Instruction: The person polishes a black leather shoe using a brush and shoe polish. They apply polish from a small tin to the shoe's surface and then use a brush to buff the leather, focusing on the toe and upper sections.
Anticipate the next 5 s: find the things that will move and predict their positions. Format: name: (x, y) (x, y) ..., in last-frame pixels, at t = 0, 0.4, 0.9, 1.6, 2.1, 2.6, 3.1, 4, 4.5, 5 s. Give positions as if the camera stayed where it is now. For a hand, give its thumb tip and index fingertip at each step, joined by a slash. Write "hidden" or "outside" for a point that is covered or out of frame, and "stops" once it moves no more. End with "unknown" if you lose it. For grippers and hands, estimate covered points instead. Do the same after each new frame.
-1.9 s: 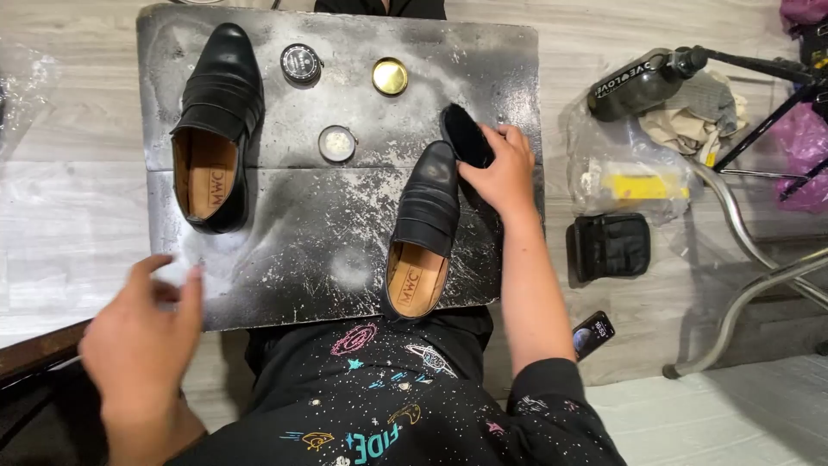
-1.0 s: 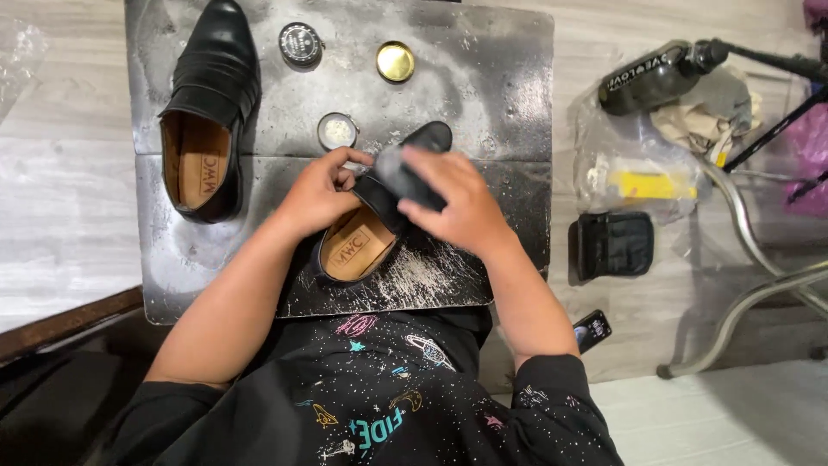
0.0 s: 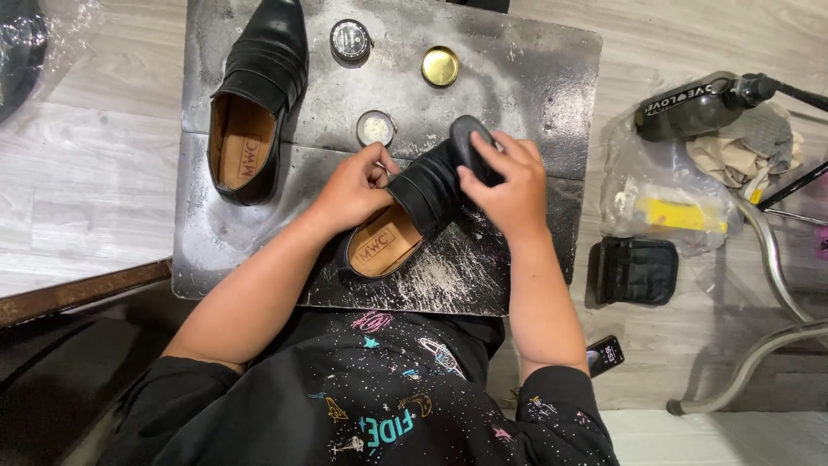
black oval shoe brush: (476, 150) (568, 196) (603, 252) (497, 209) (466, 147) (505, 132) (470, 166) (439, 180) (441, 195) (451, 190)
small tin of pale polish: (375, 128) (375, 128) (375, 128) (375, 128) (376, 133) (383, 136) (403, 168) (402, 181) stops
left hand: (401, 194)/(395, 172) (290, 224)/(284, 189) (192, 235)/(174, 246) (314, 235)/(321, 205) (382, 153)/(366, 103) (385, 159)/(379, 111) (407, 195)/(402, 138) (413, 212)/(413, 156) (409, 215)/(417, 160) (408, 209)/(405, 157)
right hand: (461, 171)/(474, 138) (572, 195)/(587, 167) (626, 268)/(606, 229) (485, 236)/(498, 193) (455, 162)/(463, 128) (490, 148)/(511, 113) (491, 166)/(477, 140) (426, 197)/(434, 165) (447, 211)/(432, 189) (456, 199)/(440, 178)

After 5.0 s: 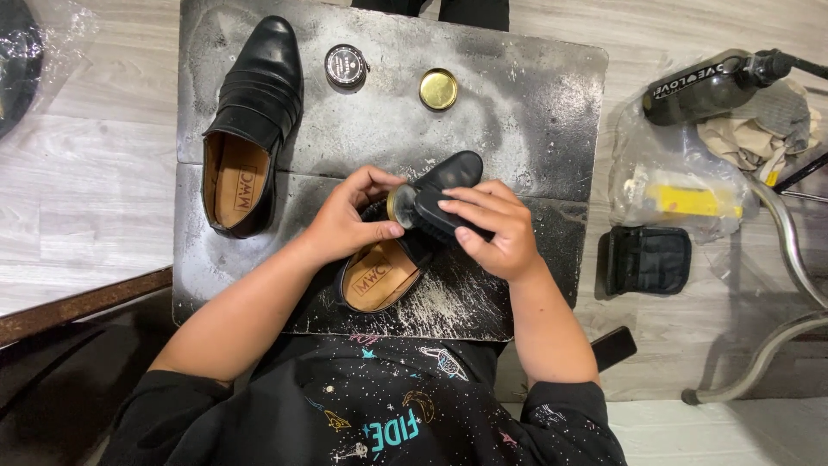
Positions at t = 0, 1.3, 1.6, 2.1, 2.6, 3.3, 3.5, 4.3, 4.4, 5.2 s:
black leather loafer: (404, 246) (404, 246) (404, 246) (404, 246) (406, 221) (403, 222) (408, 224) stops
black oval shoe brush: (450, 217) (478, 191) (462, 217) (483, 186) (449, 225) (444, 231) (475, 183) (437, 228) (461, 207) (474, 199)
small tin of pale polish: (402, 207) (353, 226) (351, 228) (359, 160) stops
left hand: (408, 235)/(404, 180) (350, 202)/(358, 171) (332, 262)/(358, 196) (365, 187)/(358, 141) (402, 251)/(392, 196) (404, 254)/(392, 201) (402, 252)/(393, 200) (402, 253)/(391, 201) (405, 255)/(388, 201) (412, 265)/(391, 205)
right hand: (456, 228)/(440, 205) (464, 213)/(465, 177) (452, 236)/(444, 207) (467, 202)/(470, 165) (442, 244)/(428, 216) (438, 250)/(424, 222) (459, 195)/(463, 163) (429, 248)/(421, 216) (451, 220)/(443, 199) (464, 218)/(458, 190)

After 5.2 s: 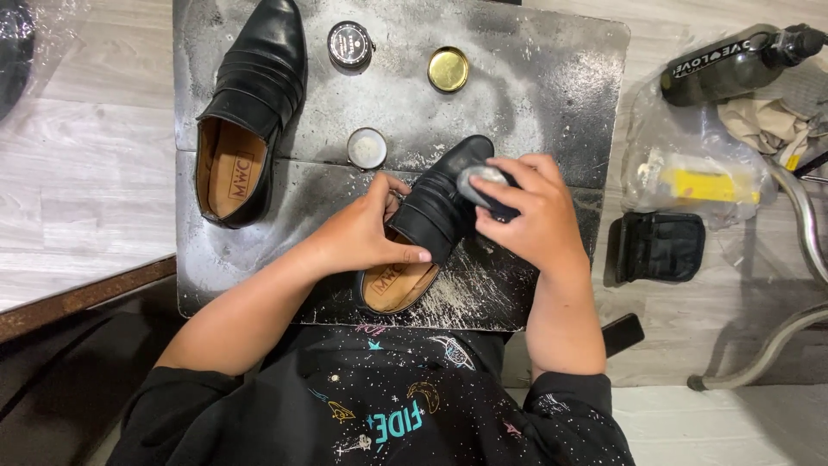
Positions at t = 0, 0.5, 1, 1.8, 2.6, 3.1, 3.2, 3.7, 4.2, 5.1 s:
black leather loafer: (422, 225) (422, 223) (420, 228) (420, 229) (409, 237) (411, 239) (413, 229) stops
black oval shoe brush: (489, 190) (444, 250) (484, 196) (466, 220) (429, 229) (434, 226) (458, 168) (480, 167) (486, 168) (436, 233)
left hand: (423, 260)/(401, 195) (409, 255)/(402, 199) (403, 248)/(404, 199) (394, 237)/(403, 198) (395, 237)/(396, 198) (386, 228)/(393, 201) (387, 231)/(397, 196) (396, 231)/(411, 187) stops
right hand: (478, 210)/(472, 181) (438, 274)/(423, 248) (472, 216)/(471, 177) (455, 236)/(445, 203) (398, 269)/(387, 206) (414, 256)/(383, 219) (441, 200)/(426, 158) (462, 180)/(452, 149) (462, 178)/(459, 155) (423, 253)/(407, 243)

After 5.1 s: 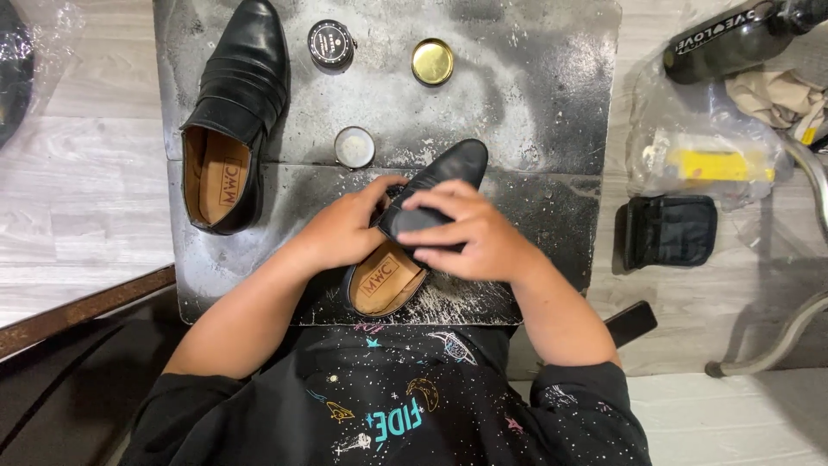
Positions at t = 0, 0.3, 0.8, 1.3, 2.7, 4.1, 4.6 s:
black leather loafer: (409, 229) (418, 226) (404, 255) stops
black oval shoe brush: (427, 229) (478, 153) (513, 141) (514, 157) stops
small tin of pale polish: (353, 146) (353, 146) (353, 146) (353, 146) (353, 146) (413, 212) (420, 204)
black tin lid with gold inside: (432, 61) (432, 61) (432, 61) (446, 67) (472, 181) (433, 210) (435, 204)
left hand: (394, 230)/(400, 182) (394, 230)/(402, 182) (405, 201)/(406, 128) (445, 84)/(461, 22) (374, 183)/(342, 104) (427, 249)/(418, 183) (436, 239)/(422, 159)
right hand: (417, 250)/(399, 240) (457, 166)/(451, 142) (513, 136)/(515, 107) (533, 131)/(528, 109) (462, 206)/(463, 151) (428, 234)/(434, 182) (427, 227)/(435, 175)

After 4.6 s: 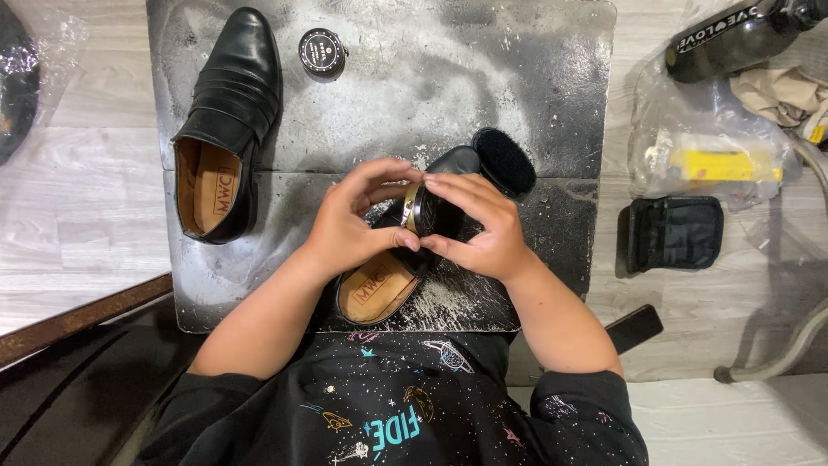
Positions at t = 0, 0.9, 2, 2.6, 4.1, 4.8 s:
small tin of pale polish: (410, 211) (414, 224) (407, 231) (413, 238) (421, 223) (418, 229)
black tin lid with gold inside: (423, 211) (426, 222) (417, 230) (414, 231) (422, 215) (419, 223)
left hand: (426, 246)/(411, 166) (424, 251)/(421, 200) (418, 260)/(423, 203) (413, 238)/(419, 222) (415, 225)/(410, 206) (416, 228)/(419, 215)
right hand: (416, 234)/(424, 182) (414, 239)/(430, 188) (412, 259)/(421, 197) (419, 242)/(420, 217) (436, 223)/(431, 205) (428, 232)/(427, 217)

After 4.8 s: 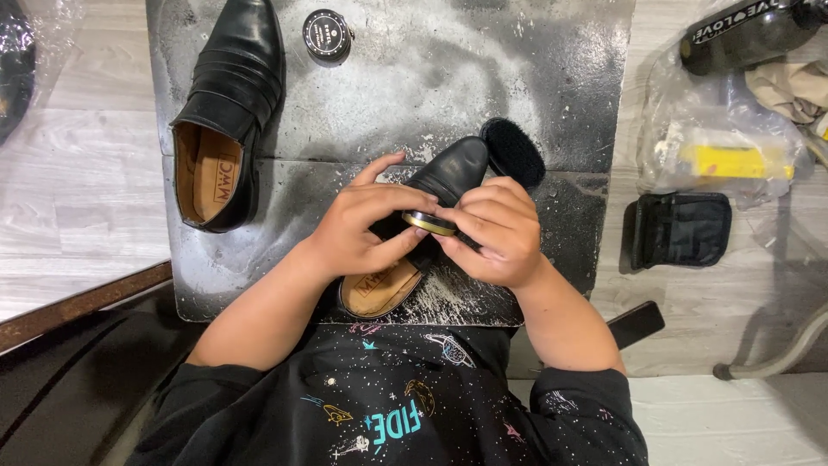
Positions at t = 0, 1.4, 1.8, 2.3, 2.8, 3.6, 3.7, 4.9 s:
small tin of pale polish: (428, 225) (392, 104) stops
black tin lid with gold inside: (430, 219) (392, 99) stops
polish tin with black printed lid: (326, 35) (366, 55) (468, 208) (475, 233) (457, 242) (450, 250) (449, 249) (456, 221)
left hand: (426, 224)/(430, 210) (370, 74)/(361, 14) (453, 232)/(462, 194) (462, 238)/(472, 212) (448, 258)/(458, 223) (449, 269)/(442, 233) (450, 270)/(440, 236) (440, 249)/(453, 191)
right hand: (438, 229)/(437, 213) (435, 211)/(435, 181) (441, 267)/(454, 184) (439, 266)/(453, 189) (438, 271)/(435, 201) (434, 273)/(421, 207) (434, 275)/(420, 209) (444, 238)/(452, 219)

